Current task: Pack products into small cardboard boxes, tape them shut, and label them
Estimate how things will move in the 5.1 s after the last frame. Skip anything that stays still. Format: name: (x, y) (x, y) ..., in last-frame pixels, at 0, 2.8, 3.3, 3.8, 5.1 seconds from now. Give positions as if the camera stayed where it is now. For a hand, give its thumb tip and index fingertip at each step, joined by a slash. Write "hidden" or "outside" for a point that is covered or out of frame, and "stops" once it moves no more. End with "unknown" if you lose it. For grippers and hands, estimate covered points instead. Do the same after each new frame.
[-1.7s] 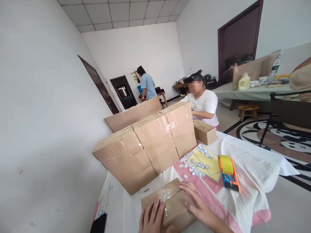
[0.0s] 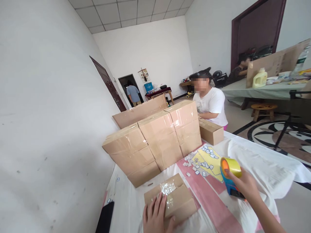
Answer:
small cardboard box: (170, 202) (168, 200) (168, 200) (168, 200) (162, 204)
tape dispenser with yellow tape: (232, 177) (221, 210) (227, 187) (231, 173) (231, 173)
right hand: (227, 168)/(232, 172) (236, 187)/(233, 213) unknown

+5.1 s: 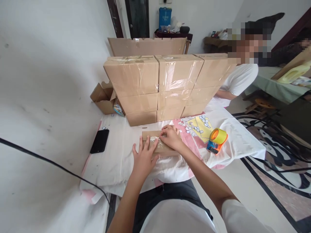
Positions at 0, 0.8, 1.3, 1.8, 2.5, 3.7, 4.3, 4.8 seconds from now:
small white label stickers: hidden hidden (200, 125) (202, 129) (213, 144) (205, 150) (198, 152) hidden
left hand: (157, 153)/(157, 139) (160, 151)/(164, 142) (161, 151)/(164, 143) (185, 142)/(188, 138) (208, 147)/(212, 143) (200, 148)/(201, 147) (187, 145)/(188, 143) (172, 148)/(173, 146)
right hand: (160, 136)/(159, 137) (202, 130)/(197, 126) (201, 126)/(198, 126) (203, 129)/(204, 129) (216, 146)/(216, 138) (207, 151)/(207, 141) (201, 154)/(199, 144) (199, 127)/(199, 123)

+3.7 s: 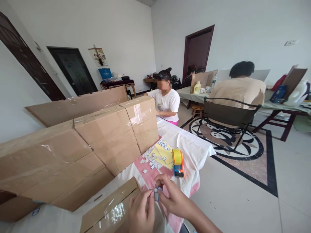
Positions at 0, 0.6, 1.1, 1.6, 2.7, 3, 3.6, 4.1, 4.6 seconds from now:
small white label stickers: (156, 194) (151, 202) hidden hidden hidden hidden hidden hidden hidden
left hand: (152, 195)/(153, 192) (138, 201)/(140, 196) (121, 220)/(123, 214) outside outside outside outside/(140, 228) outside/(88, 232) outside/(101, 225)
right hand: (160, 192)/(154, 182) (156, 201)/(147, 192) (155, 158)/(154, 154) (158, 154)/(159, 149) unknown

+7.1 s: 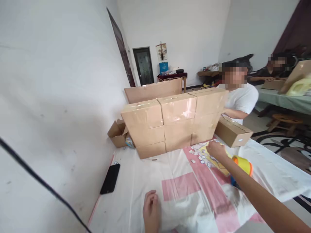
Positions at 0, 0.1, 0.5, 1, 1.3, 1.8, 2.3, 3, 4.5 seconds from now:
small cardboard box with notched flaps: (118, 133) (118, 133) (115, 134) (115, 131) (94, 144) (151, 178) (167, 192) (171, 189) (171, 178)
blue snack packet: (129, 141) (129, 141) (125, 143) (127, 149) (128, 154) (185, 147) (169, 190) (171, 190) hidden
left hand: (155, 195)/(157, 198) (145, 191)/(148, 194) (123, 147)/(122, 142) (123, 140)/(121, 137) (110, 167)/(107, 160) (120, 230)/(127, 225) (129, 218)/(136, 229) (154, 227)/(154, 200) (167, 194)/(168, 186)
right hand: (207, 147)/(208, 148) (194, 150)/(194, 152) (123, 158)/(123, 153) unknown

